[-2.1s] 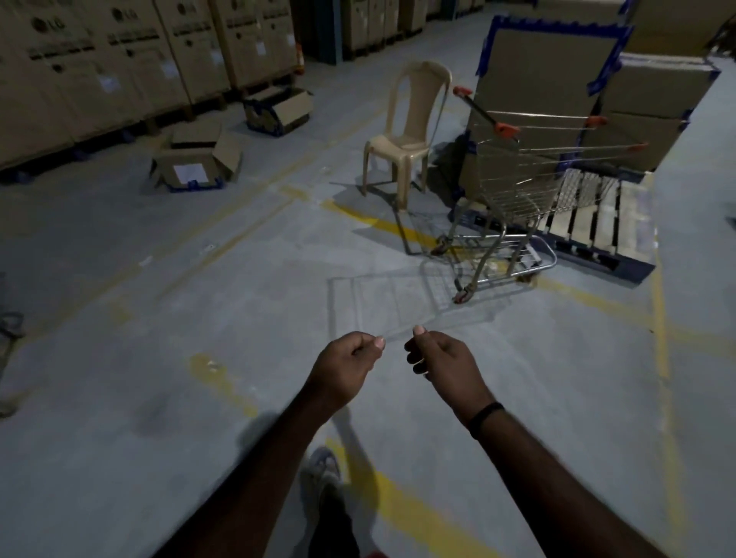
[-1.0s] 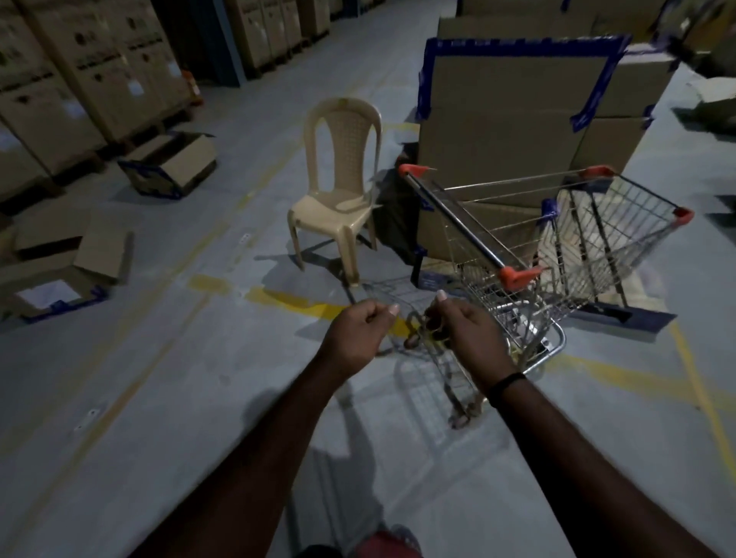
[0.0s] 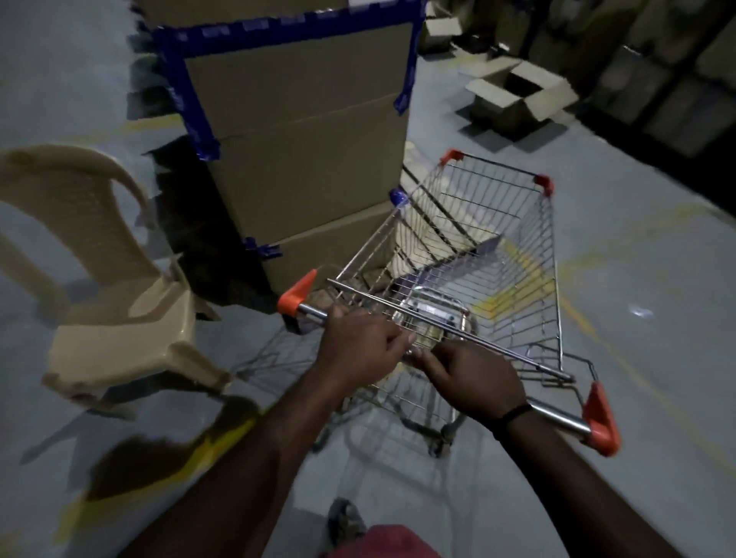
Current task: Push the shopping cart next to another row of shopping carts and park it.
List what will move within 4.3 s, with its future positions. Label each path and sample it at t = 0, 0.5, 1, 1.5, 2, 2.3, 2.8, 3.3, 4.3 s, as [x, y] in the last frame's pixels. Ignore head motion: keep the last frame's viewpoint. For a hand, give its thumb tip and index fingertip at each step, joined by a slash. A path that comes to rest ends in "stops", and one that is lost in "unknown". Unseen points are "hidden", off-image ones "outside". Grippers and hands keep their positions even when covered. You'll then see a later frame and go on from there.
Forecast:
metal shopping cart with orange corners: [449, 293] [453, 294] [484, 343] [537, 398] [584, 503] outside outside outside outside
left hand: [412, 331]/[396, 340] [414, 354]/[392, 353] [409, 432]/[390, 419] [430, 456]/[413, 435] [437, 538]/[427, 491] outside/[417, 504] outside outside unknown
right hand: [416, 348]/[443, 371] [435, 367]/[470, 400] [427, 467]/[462, 501] [431, 499]/[453, 555] outside outside outside outside unknown

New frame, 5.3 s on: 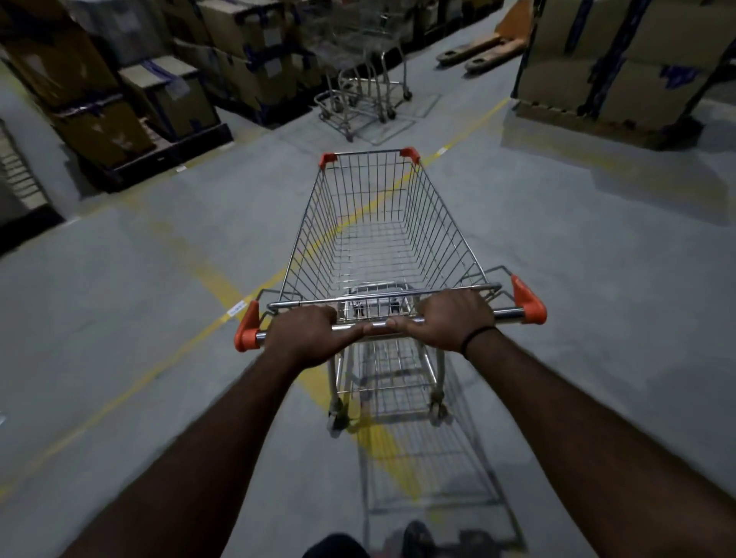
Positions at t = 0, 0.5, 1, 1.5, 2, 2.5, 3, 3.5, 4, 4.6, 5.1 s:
metal shopping cart with orange corners: [377, 274] [382, 189] [379, 121] [394, 71] [388, 45] [366, 31] [354, 20] [346, 5] [326, 0] outside outside
left hand: [371, 326]/[325, 336] [386, 224]/[343, 245] [388, 145]/[354, 167] [399, 95]/[372, 113] [396, 63]/[372, 87] [369, 44]/[359, 64] [356, 30]/[348, 48] [346, 19]/[339, 36] [330, 11]/[324, 28] [305, 7]/[300, 21] [301, 1]/[296, 18]
right hand: [388, 322]/[433, 323] [397, 220]/[434, 227] [395, 142]/[423, 155] [406, 87]/[424, 105] [401, 61]/[418, 71] [384, 40]/[397, 51] [369, 29]/[378, 39] [357, 17]/[365, 27] [340, 9]/[349, 17] [315, 3]/[325, 12] outside/[321, 9]

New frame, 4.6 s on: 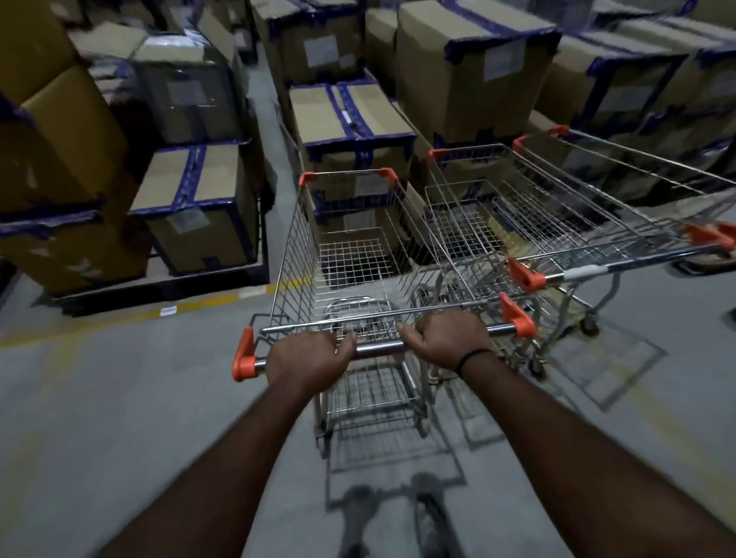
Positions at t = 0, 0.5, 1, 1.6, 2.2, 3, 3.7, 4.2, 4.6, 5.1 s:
metal shopping cart with orange corners: [365, 290] [379, 247] [386, 236] [403, 234] [410, 236] [344, 398] hidden hidden hidden hidden
left hand: [354, 333]/[325, 355] [364, 283]/[338, 310] [363, 274]/[343, 300] [357, 270]/[341, 298] [356, 270]/[349, 281] outside unknown
right hand: [399, 322]/[429, 338] [400, 276]/[430, 295] [402, 266]/[428, 284] [406, 264]/[424, 277] [391, 267]/[403, 272] outside unknown

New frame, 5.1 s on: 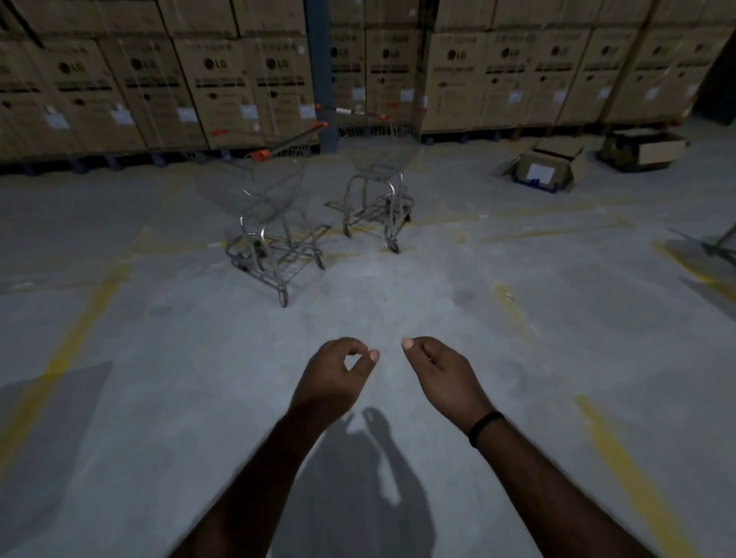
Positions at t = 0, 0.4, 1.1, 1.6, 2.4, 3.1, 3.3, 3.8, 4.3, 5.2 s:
metal shopping cart with orange corners and white handle label: [379, 170] [379, 170] [379, 170] [379, 170] [363, 97] [367, 100] [369, 99] [379, 101] [396, 101] [440, 106]
left hand: [373, 352]/[366, 356] [379, 258]/[373, 266] [354, 156]/[351, 165] [348, 125]/[346, 132] [344, 103]/[340, 107] [353, 112]/[349, 118] [354, 111]/[351, 118] [363, 113]/[361, 119] [380, 113]/[378, 119] [422, 114]/[425, 121]
right hand: [406, 338]/[399, 352] [399, 248]/[403, 263] [369, 146]/[373, 166] [354, 117]/[356, 127] [360, 103]/[363, 109] [362, 106]/[369, 119] [363, 105]/[369, 119] [370, 104]/[375, 118] [386, 104]/[391, 120] [425, 111]/[427, 127]

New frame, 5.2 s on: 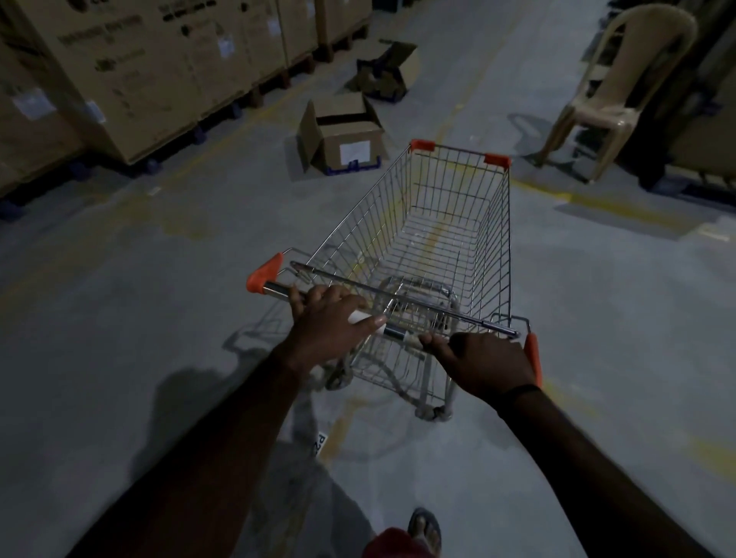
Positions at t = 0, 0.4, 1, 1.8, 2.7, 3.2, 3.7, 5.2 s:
metal shopping cart with orange corners and white handle label: [422, 270] [523, 257] [663, 244] [735, 173] outside outside outside outside
left hand: [383, 317]/[365, 305] [457, 298]/[430, 296] [573, 277]/[521, 280] [673, 225]/[637, 226] outside outside outside outside
right hand: [427, 331]/[454, 364] [508, 319]/[522, 346] [610, 304]/[627, 346] [674, 236]/[697, 276] outside outside outside outside

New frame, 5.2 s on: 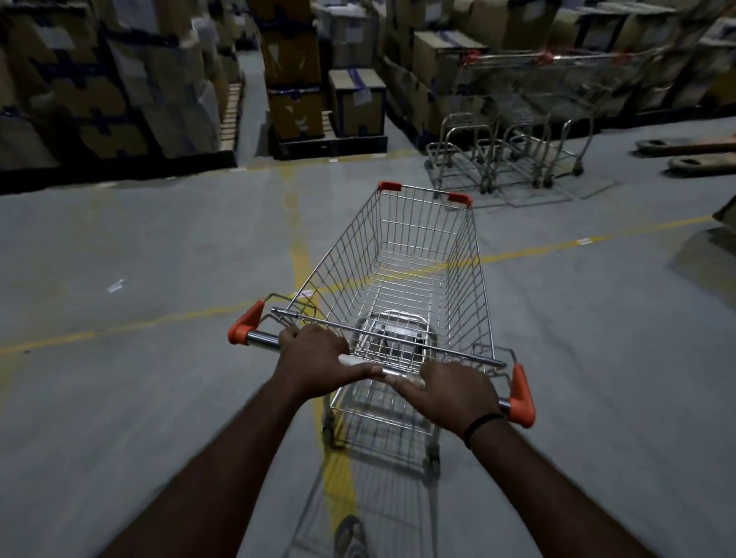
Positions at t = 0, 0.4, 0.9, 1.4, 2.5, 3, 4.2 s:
metal shopping cart with orange corners and white handle label: [400, 311] [395, 240] [413, 171] [416, 130] [404, 78] [415, 66] [430, 57]
left hand: [380, 367]/[338, 368] [375, 279]/[349, 283] [399, 195]/[376, 207] [407, 146]/[386, 161] [401, 85]/[387, 100] [412, 74]/[398, 86] [426, 63]/[413, 75]
right hand: [388, 379]/[435, 394] [380, 286]/[417, 304] [404, 199]/[431, 214] [411, 149]/[433, 164] [406, 90]/[419, 98] [416, 76]/[426, 86] [439, 66]/[440, 67]

